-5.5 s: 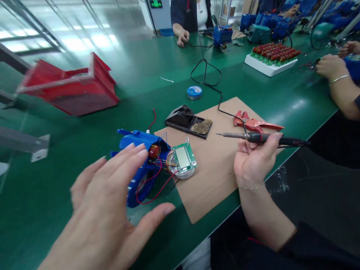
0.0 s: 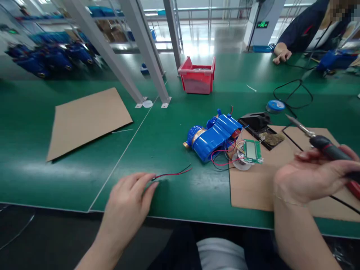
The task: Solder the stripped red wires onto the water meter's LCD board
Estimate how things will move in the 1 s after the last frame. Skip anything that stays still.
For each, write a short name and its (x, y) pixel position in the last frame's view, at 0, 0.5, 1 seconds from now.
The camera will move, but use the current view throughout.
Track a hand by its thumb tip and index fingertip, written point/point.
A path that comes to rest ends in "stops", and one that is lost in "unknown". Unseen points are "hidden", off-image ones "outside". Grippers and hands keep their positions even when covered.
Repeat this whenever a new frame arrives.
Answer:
black and red soldering iron: (325, 146) (339, 151) (337, 149)
left hand: (157, 186)/(156, 179) (214, 172)/(223, 168) (220, 181)/(228, 187)

